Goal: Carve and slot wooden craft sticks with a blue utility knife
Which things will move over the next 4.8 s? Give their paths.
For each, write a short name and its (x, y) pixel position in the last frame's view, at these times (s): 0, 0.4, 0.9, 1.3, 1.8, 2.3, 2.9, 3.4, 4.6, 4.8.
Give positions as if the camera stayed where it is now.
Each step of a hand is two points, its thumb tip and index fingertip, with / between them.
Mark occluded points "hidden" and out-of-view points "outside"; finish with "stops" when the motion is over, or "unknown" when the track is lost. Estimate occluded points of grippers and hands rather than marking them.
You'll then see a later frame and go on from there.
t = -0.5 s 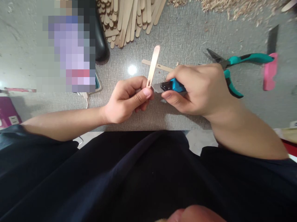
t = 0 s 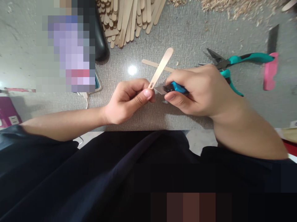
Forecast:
wooden craft stick with end slot: (161, 69) (159, 75) (157, 86) (153, 76) (154, 71) (156, 72) (158, 90) (156, 92) (149, 66) (150, 67)
blue utility knife: (178, 88) (177, 91) (172, 98) (172, 93) (184, 80) (176, 89) (174, 100) (171, 102) (172, 86) (171, 86)
left hand: (163, 93)/(150, 105) (163, 99)/(151, 114) (160, 113)/(142, 118) (165, 107)/(143, 113) (163, 96)/(144, 112) (164, 101)/(144, 113) (165, 117)/(143, 121) (167, 116)/(141, 120) (156, 87)/(144, 109) (156, 88)/(144, 110)
right hand: (164, 98)/(165, 91) (163, 102)/(168, 95) (159, 108)/(168, 101) (157, 104)/(163, 93) (158, 94)/(169, 77) (158, 102)/(168, 92) (162, 111)/(173, 104) (158, 112)/(168, 103) (156, 99)/(159, 80) (155, 99)/(157, 82)

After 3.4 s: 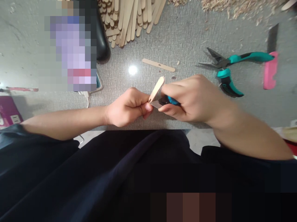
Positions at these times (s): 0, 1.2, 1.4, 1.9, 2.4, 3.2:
wooden craft stick with end slot: (156, 90) (150, 65) (151, 66) (153, 67) (152, 65) (155, 81)
blue utility knife: (172, 101) (173, 85) (171, 85) (172, 84) (173, 85) (174, 93)
left hand: (168, 114)/(141, 119) (157, 85)/(144, 108) (157, 87)/(145, 108) (161, 88)/(145, 108) (161, 86)/(148, 106) (161, 103)/(149, 113)
right hand: (159, 110)/(168, 102) (157, 97)/(159, 80) (155, 97)/(158, 81) (153, 91)/(163, 81) (156, 90)/(161, 85) (159, 100)/(172, 99)

